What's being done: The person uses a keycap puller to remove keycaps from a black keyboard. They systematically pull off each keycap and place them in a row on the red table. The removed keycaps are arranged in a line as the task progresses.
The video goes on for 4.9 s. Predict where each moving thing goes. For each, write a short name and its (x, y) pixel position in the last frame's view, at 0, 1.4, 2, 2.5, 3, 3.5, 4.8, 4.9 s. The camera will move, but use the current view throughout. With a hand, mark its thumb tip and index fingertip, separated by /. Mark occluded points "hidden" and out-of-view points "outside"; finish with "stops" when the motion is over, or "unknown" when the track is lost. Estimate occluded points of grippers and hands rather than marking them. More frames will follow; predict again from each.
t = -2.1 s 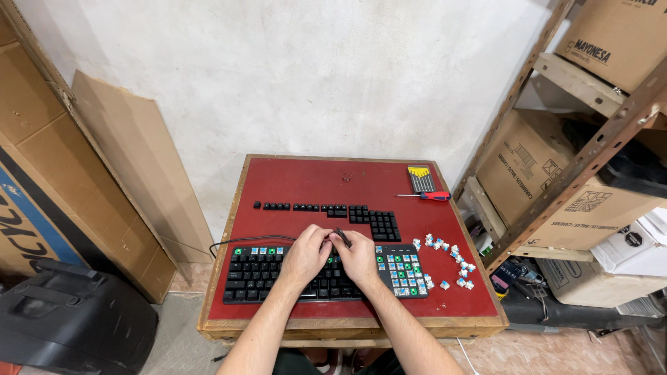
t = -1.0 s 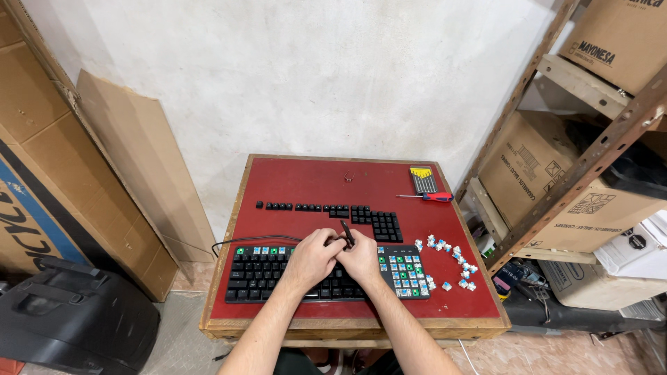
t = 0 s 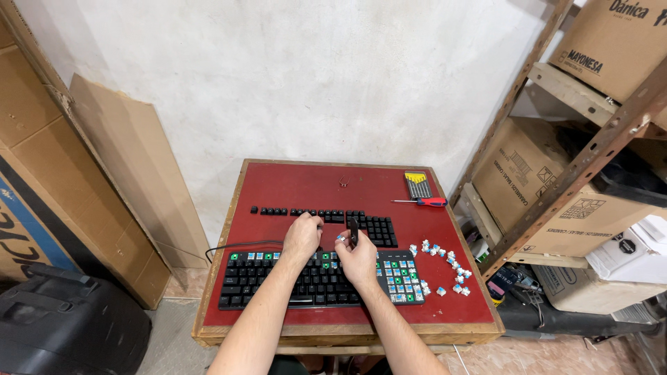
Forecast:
black wire keycap puller: (353, 232) (372, 232) (376, 232) (362, 235) (426, 246) (341, 234) stops
blue and white key switch: (341, 239) (356, 234) (360, 232) (348, 236) (415, 253) hidden hidden hidden
left hand: (320, 231)/(322, 226) (318, 222)/(320, 222) (318, 222)/(320, 221) (305, 250)/(304, 248) stops
right hand: (338, 242)/(341, 238) (355, 236)/(357, 233) (358, 235)/(359, 234) (353, 239)/(354, 235) (417, 263)/(420, 255) (335, 244)/(333, 238) (324, 241)/(324, 241) (323, 240)/(324, 239)

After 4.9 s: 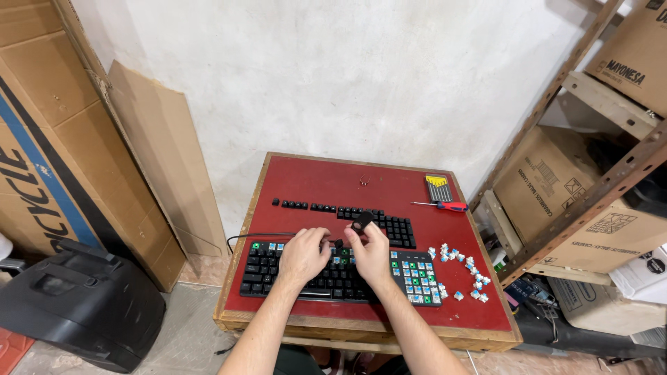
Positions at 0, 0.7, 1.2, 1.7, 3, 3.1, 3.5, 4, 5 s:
black wire keycap puller: (361, 224) (368, 234) (371, 232) (375, 231) (375, 232) (375, 232) (375, 232) (358, 233) (338, 239)
black keycap: hidden (329, 240) (322, 236) (329, 220) hidden hidden hidden (332, 214) (332, 214)
left hand: (327, 243)/(325, 239) (332, 247)/(331, 238) (322, 243)/(322, 233) (327, 224)/(328, 219) (329, 216)/(329, 214) (330, 217)/(329, 215) (330, 217)/(329, 215) (327, 226)/(325, 228) (324, 230)/(321, 232)
right hand: (344, 231)/(345, 229) (352, 230)/(350, 235) (360, 228)/(356, 231) (364, 228)/(359, 232) (364, 229)/(359, 233) (364, 229)/(360, 233) (364, 229)/(359, 232) (346, 234)/(344, 233) (331, 247)/(329, 234)

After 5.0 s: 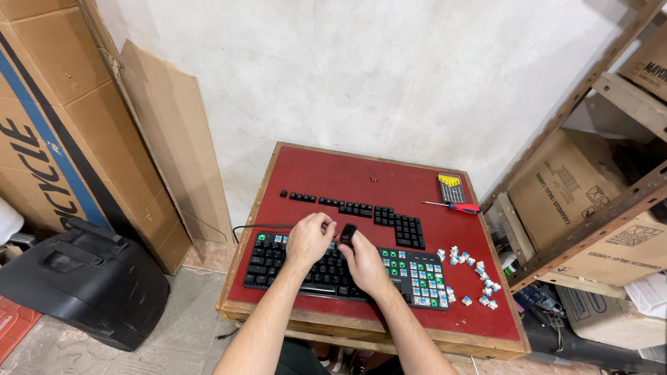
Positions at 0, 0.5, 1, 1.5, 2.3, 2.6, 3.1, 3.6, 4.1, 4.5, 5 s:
black wire keycap puller: (347, 235) (362, 231) (385, 225) (382, 225) (377, 226) (353, 232) (364, 224) (370, 223) stops
black keycap: hidden hidden (348, 232) (348, 232) (334, 232) (334, 240) (329, 218) (332, 209) (335, 207) hidden hidden
left hand: (333, 226)/(331, 228) (335, 227)/(333, 229) (345, 240)/(347, 229) (345, 239)/(346, 230) (341, 236)/(341, 229) (342, 241)/(345, 229) (331, 223)/(330, 213) (330, 215)/(328, 208) (327, 215)/(329, 210) (328, 212)/(330, 210) (331, 210)/(331, 212)
right hand: (340, 243)/(339, 231) (344, 242)/(343, 242) (366, 227)/(365, 225) (373, 230)/(368, 232) (363, 229)/(362, 233) (340, 239)/(343, 237) (354, 234)/(358, 232) stops

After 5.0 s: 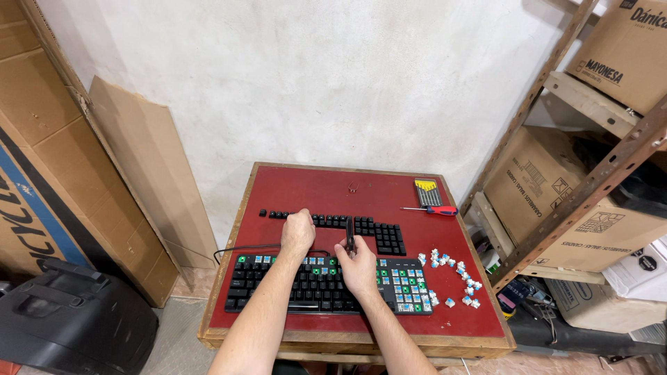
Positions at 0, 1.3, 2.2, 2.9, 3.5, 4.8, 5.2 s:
black wire keycap puller: (349, 234) (426, 266) (312, 246) (344, 237) (358, 236) stops
black keycap: hidden hidden hidden (312, 252) (297, 248) (305, 224) (305, 224)
left hand: (311, 225)/(311, 227) (306, 251)/(300, 255) (300, 248)/(299, 254) (307, 262)/(308, 246) (302, 252)/(300, 243) (303, 229)/(302, 225) (302, 227)/(301, 224)
right hand: (337, 247)/(340, 246) (420, 274)/(426, 275) (307, 255)/(305, 249) (328, 243)/(330, 239) (339, 238)/(336, 247) (338, 240)/(333, 252) (337, 240)/(332, 252)

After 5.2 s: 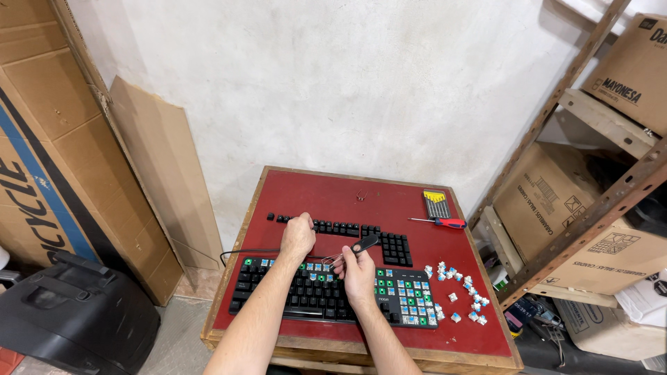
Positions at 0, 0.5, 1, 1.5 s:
black wire keycap puller: (364, 245) (360, 244) (330, 257) (322, 265)
left hand: (311, 231)/(311, 229) (312, 232)/(311, 230) (309, 251)/(303, 255) (307, 247)/(303, 254)
right hand: (346, 246)/(341, 257) (344, 247)/(340, 258) (315, 263)/(320, 265) (310, 271)/(310, 267)

